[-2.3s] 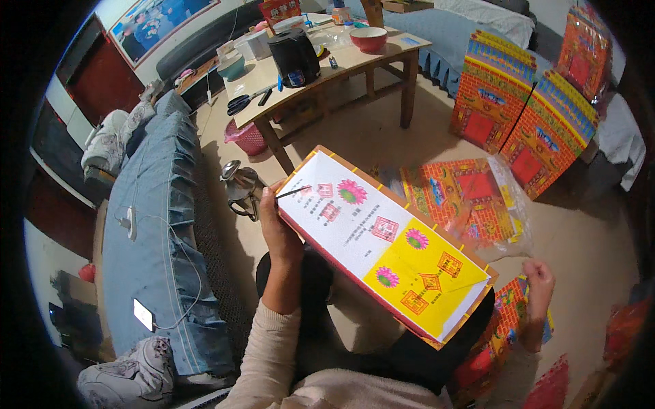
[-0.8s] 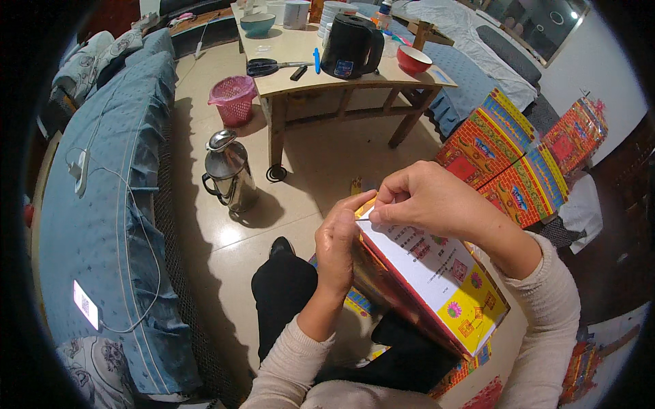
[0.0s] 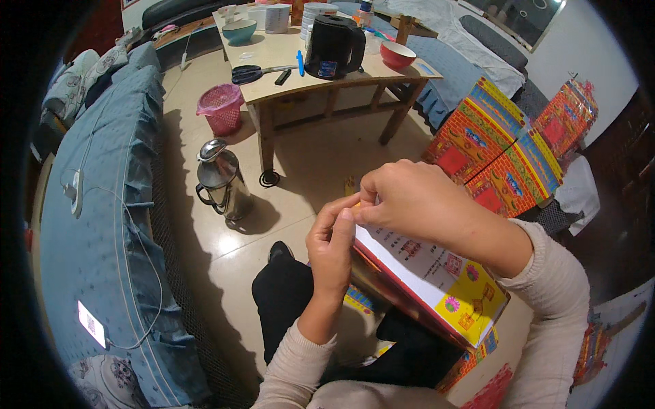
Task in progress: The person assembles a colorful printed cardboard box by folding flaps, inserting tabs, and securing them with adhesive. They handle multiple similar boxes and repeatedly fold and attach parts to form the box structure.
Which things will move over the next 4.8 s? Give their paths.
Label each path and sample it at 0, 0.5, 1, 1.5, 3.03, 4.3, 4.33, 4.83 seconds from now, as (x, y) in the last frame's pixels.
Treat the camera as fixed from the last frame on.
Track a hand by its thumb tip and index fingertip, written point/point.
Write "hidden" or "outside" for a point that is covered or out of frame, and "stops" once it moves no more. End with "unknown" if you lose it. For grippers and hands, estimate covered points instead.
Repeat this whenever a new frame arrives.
colorful brick-pattern cardboard box: (425, 278) (425, 279) (425, 269) (425, 267) (370, 272) (332, 262) (331, 263) (326, 263)
left hand: (347, 211)/(358, 198) (346, 210)/(355, 199) (344, 211)/(355, 201) (342, 213)/(351, 203) (298, 202)/(308, 176) (282, 179)/(280, 160) stops
right hand: (358, 214)/(379, 206) (365, 215)/(382, 206) (389, 216)/(404, 197) (391, 221)/(405, 204) (446, 325)/(438, 324) (415, 343)/(411, 344) (414, 343)/(410, 344) (410, 340)/(407, 342)

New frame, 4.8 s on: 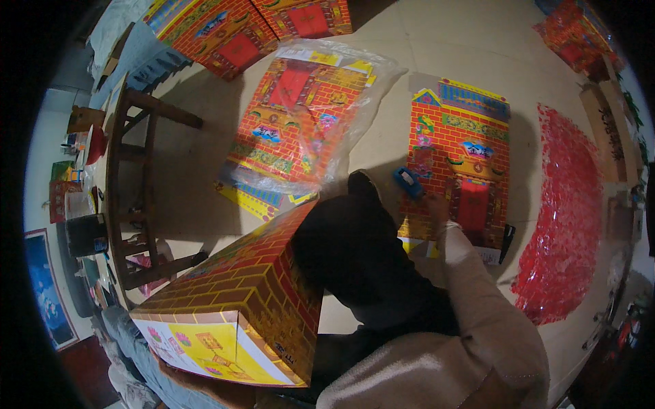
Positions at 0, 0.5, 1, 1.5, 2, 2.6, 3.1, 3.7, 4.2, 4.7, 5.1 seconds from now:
colorful brick-pattern cardboard box: (241, 305) (243, 307) (244, 310) (236, 303) (208, 328) (199, 352) (199, 352) (196, 349) (200, 344) (202, 344) (207, 334)
left hand: (154, 355)/(152, 334) (156, 355)/(154, 334) (163, 359)/(159, 336) (169, 352)/(165, 332) (173, 350)/(167, 330) (176, 354)/(168, 333) (176, 354)/(169, 335) stops
right hand: (421, 195)/(422, 196) (423, 196)/(425, 200) (421, 197)/(421, 196) (356, 128)/(354, 130) (170, 358)/(179, 347) (169, 343)/(180, 333) (171, 342)/(184, 333) (179, 335)/(186, 324) (187, 341)/(184, 320) (193, 333)/(188, 310) (187, 336)/(181, 314)

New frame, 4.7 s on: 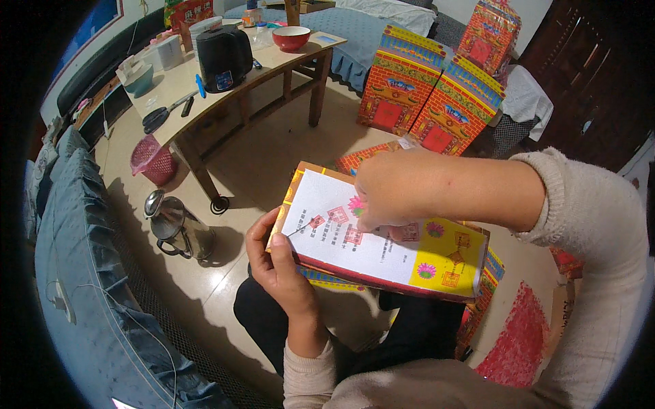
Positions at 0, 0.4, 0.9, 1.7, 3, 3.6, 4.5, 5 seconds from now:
colorful brick-pattern cardboard box: (379, 240) (381, 239) (369, 245) hidden hidden (291, 274) (336, 255) (367, 242)
left hand: (274, 234)/(276, 214) (269, 236)/(271, 216) (249, 237)/(252, 216) unknown
right hand: (372, 227)/(391, 210) (381, 223)/(395, 206) (447, 174)/(450, 175) (445, 249)/(442, 246) (423, 295)/(420, 296) (422, 298)/(420, 300) (429, 298)/(428, 300) (473, 207)/(473, 209)

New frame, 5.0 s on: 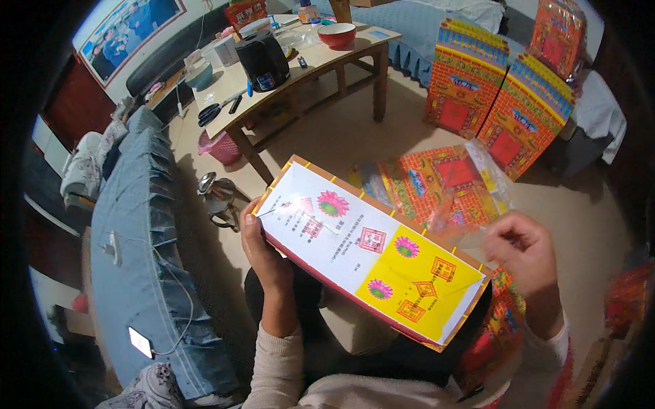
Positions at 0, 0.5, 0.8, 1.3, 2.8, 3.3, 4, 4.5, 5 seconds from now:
colorful brick-pattern cardboard box: (368, 251) (358, 242) (348, 246) (357, 245) (337, 287) (327, 302) (395, 276) (475, 197) (359, 182)
left hand: (247, 215)/(266, 197) (257, 221)/(274, 203) (257, 222)/(272, 203) (257, 222)/(272, 204) (223, 220)/(250, 210) (224, 262)/(234, 234) (207, 275)/(241, 254) (349, 212)/(378, 209) (290, 190)/(312, 182)
right hand: (485, 240)/(487, 242) (366, 243)/(384, 250) (366, 246)/(388, 251) (375, 249)/(401, 246) (437, 280)/(409, 283) (423, 294)/(391, 292) (528, 226)/(496, 210) (572, 263)/(562, 194) (452, 241)/(461, 210)

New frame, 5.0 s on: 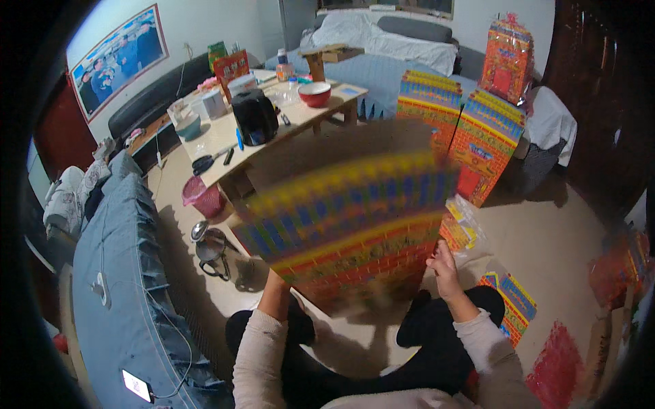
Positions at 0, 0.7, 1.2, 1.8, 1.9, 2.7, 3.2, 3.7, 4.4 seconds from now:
colorful brick-pattern cardboard box: (350, 223) (363, 244) (354, 224) (357, 225) (353, 227) (325, 238) (334, 233) (340, 232) (341, 235)
left hand: (291, 234)/(308, 227) (290, 228)/(292, 226) (288, 250)/(286, 248) (337, 281)/(326, 277) (332, 280)/(316, 275) (335, 286)/(327, 261) (347, 284)/(344, 265) (351, 286)/(353, 272) (354, 291)/(362, 280)
right hand: (434, 260)/(437, 236) (445, 243)/(445, 229) (425, 154)/(415, 138) (381, 166)/(378, 156) (388, 183)/(383, 174) (362, 299)/(357, 285) (365, 284)/(365, 267) (366, 280)/(366, 272) (374, 284)/(374, 277)

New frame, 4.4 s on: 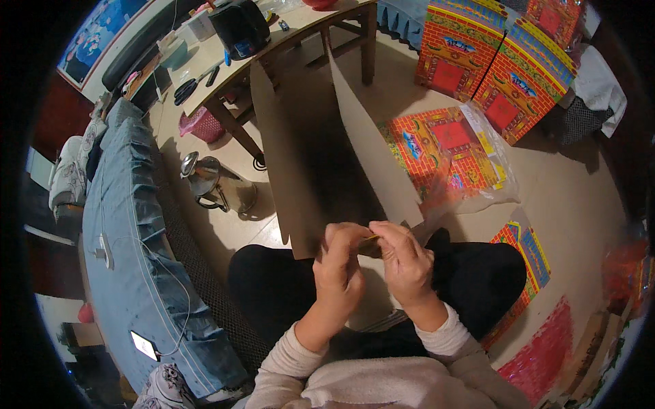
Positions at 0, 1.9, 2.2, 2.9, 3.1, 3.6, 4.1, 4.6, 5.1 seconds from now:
colorful brick-pattern cardboard box: (336, 169) (384, 166) (371, 170) (337, 157) (324, 158) (375, 163) (366, 171) (360, 158) (392, 163)
left hand: (352, 246)/(362, 236) (329, 294)/(311, 302) (273, 171)/(251, 141) (232, 120)/(233, 109) (201, 155)/(203, 142) (348, 249)/(346, 239) (351, 252)/(358, 224) (333, 203)/(329, 192) (374, 217)/(368, 207)
right hand: (379, 237)/(379, 229) (408, 249)/(410, 240) (412, 255)/(409, 242) (437, 210)/(434, 191) (472, 139)/(456, 123) (479, 40)/(467, 37) (469, 150)/(452, 135) (461, 101)/(451, 92) (381, 258)/(384, 234)

